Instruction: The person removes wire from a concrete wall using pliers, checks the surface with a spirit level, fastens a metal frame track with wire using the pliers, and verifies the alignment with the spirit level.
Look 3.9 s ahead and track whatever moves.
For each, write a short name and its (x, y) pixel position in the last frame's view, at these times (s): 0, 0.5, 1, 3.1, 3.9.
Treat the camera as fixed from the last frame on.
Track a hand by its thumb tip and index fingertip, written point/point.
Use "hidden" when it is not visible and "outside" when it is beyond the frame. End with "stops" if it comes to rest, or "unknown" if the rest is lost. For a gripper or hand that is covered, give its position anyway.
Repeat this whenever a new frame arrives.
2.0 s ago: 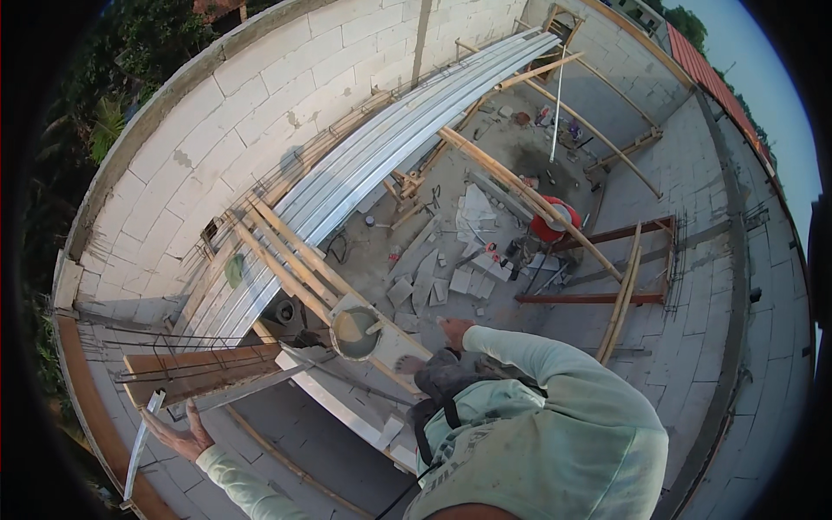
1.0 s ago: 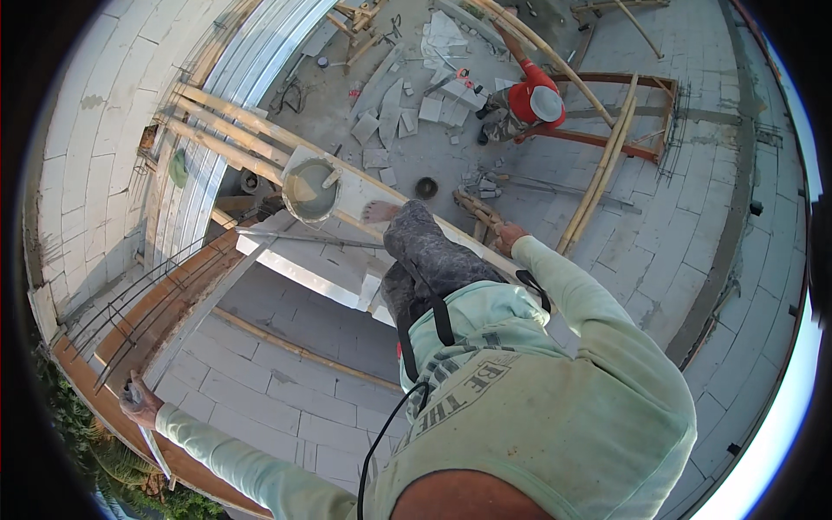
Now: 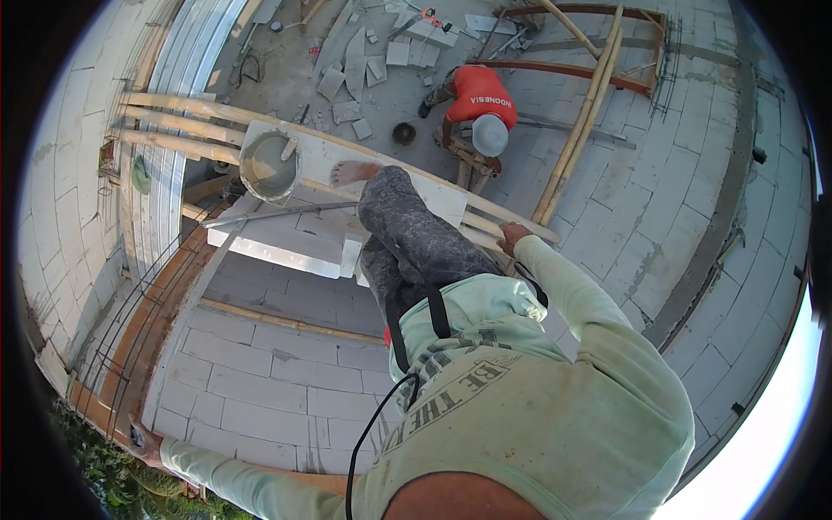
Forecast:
left hand: (130, 409)/(128, 427) (132, 409)/(133, 430) (134, 413)/(135, 433) (141, 465)/(141, 473) (132, 400)/(115, 423)
right hand: (498, 240)/(502, 228) (498, 225)/(501, 210) (491, 201)/(495, 182) (413, 126)/(419, 126) (404, 147)/(394, 145)

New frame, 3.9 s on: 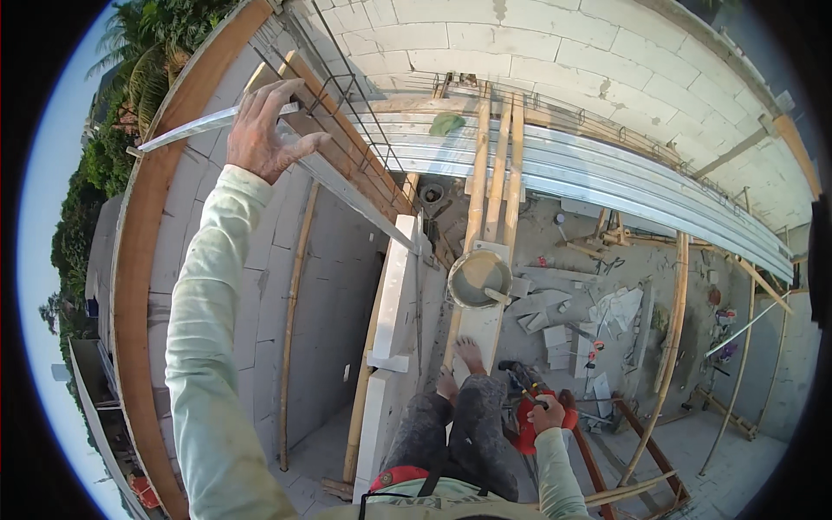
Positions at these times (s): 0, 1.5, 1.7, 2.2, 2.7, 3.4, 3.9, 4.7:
pliers with blue and yellow handles: (533, 394) (353, 387) (339, 387) (325, 452) (336, 511) (330, 490) (337, 478) outside
left hand: (322, 132)/(294, 81) (359, 382)/(344, 362) (342, 388)/(334, 370) (319, 456)/(327, 437) (328, 517)/(340, 501) outside (504, 514)/(514, 503) outside
right hand: (538, 404)/(536, 395) (386, 422)/(352, 379) (378, 412)/(350, 387) (354, 448)/(334, 450) (363, 506)/(357, 505) (352, 488)/(349, 491) (353, 474)/(353, 478) outside

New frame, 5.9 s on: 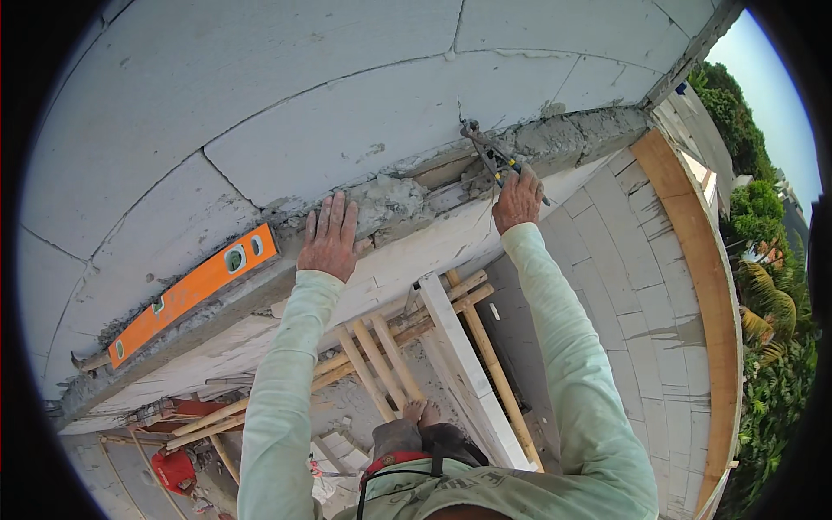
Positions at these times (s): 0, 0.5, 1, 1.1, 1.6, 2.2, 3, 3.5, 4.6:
pliers with blue and yellow handles: (495, 156) (483, 157) (478, 164) (470, 163) (487, 170) (492, 161) (472, 152) (474, 153) (485, 163)
right hand: (509, 185)/(513, 175) (501, 193)/(507, 182) (485, 195)/(494, 195) (477, 197)/(485, 199) (496, 207)/(502, 202) (501, 205)/(509, 200) (462, 180)/(467, 185) (462, 176)/(475, 172) (506, 208)/(513, 203)

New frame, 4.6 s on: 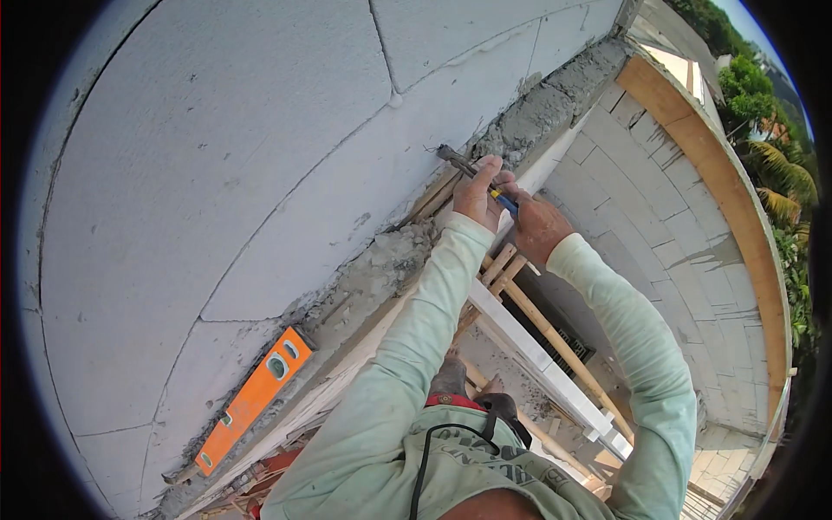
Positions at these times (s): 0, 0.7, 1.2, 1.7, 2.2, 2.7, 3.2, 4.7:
pliers with blue and yellow handles: (476, 175) (509, 244) (482, 328) (495, 321) (531, 336) (531, 328) (545, 358) (511, 481)
orange spirit level: (250, 400) (250, 400) (250, 400) (250, 400) (254, 398) (202, 350) (450, 345) (653, 409)
left hand: (488, 155)/(490, 158) (503, 220)/(518, 222) (448, 315)/(475, 305) (301, 398)/(264, 387) (286, 395)/(241, 368) (236, 396)/(186, 369) (453, 426)/(421, 361) (650, 400)/(665, 357)
right hand: (514, 217)/(519, 206) (535, 285)/(538, 283) (505, 362)/(502, 373) (514, 363)/(503, 366) (536, 366)/(534, 375) (532, 355)/(527, 368) (538, 383)/(533, 393) (491, 482)/(487, 485)

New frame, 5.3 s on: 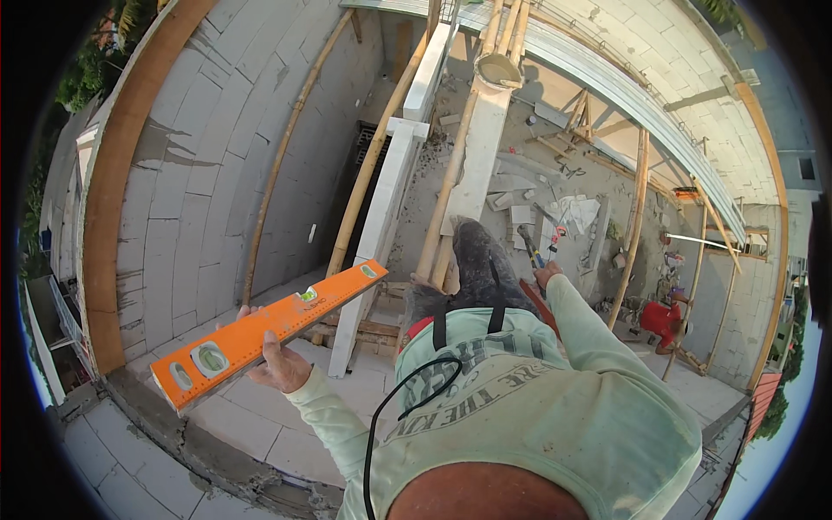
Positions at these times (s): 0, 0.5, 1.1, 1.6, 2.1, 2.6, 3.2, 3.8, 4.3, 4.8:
pliers with blue and yellow handles: (532, 250) (538, 213) (553, 169) (545, 153) (549, 141) (552, 89) (562, 100) (545, 76) (548, 79) (555, 88)
orange spirit level: (273, 328) (314, 218) (372, 63) (385, 52) (399, 24) outside outside outside outside outside
left hand: (265, 329)/(227, 318) (296, 237)/(269, 226) (355, 87)/(319, 88) (377, 83)/(356, 74) (388, 58)/(375, 49) outside outside outside outside outside
right hand: (531, 270)/(538, 273) (536, 228)/(539, 236) (556, 188)/(560, 190) (551, 167)/(556, 174) (552, 151)/(558, 160) (559, 100)/(565, 109) (568, 109)/(574, 115) (551, 87)/(559, 95) (554, 89)/(562, 98) (560, 97)/(564, 104)

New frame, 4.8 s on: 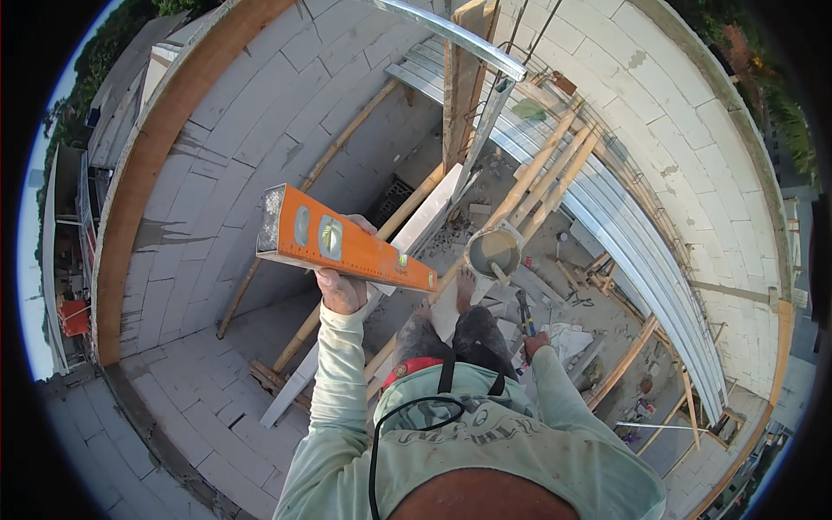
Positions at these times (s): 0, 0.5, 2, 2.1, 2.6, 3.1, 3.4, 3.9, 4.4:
pliers with blue and yellow handles: (526, 316) (540, 295) (537, 302) (537, 301) (536, 298) (536, 294) (536, 292) (534, 290) (542, 295)
orange spirit level: (348, 250) (384, 159) (445, 136) (447, 138) (452, 141) (453, 142) (456, 147) (454, 160) (460, 162)
left hand: (315, 282)/(337, 216) (407, 167)/(378, 144) (464, 160)/(436, 128) (465, 161)/(438, 129) (468, 167)/(442, 133) (467, 171)/(442, 137) (470, 177)/(443, 136) (485, 181)/(442, 126) (486, 172)/(452, 125)
right hand: (522, 331)/(524, 339) (536, 311)/(537, 317) (539, 320)/(542, 326) (538, 318)/(542, 324) (539, 316)/(542, 323) (539, 310)/(543, 319) (540, 309)/(544, 315) (537, 305)/(543, 313) (547, 309)/(552, 314)

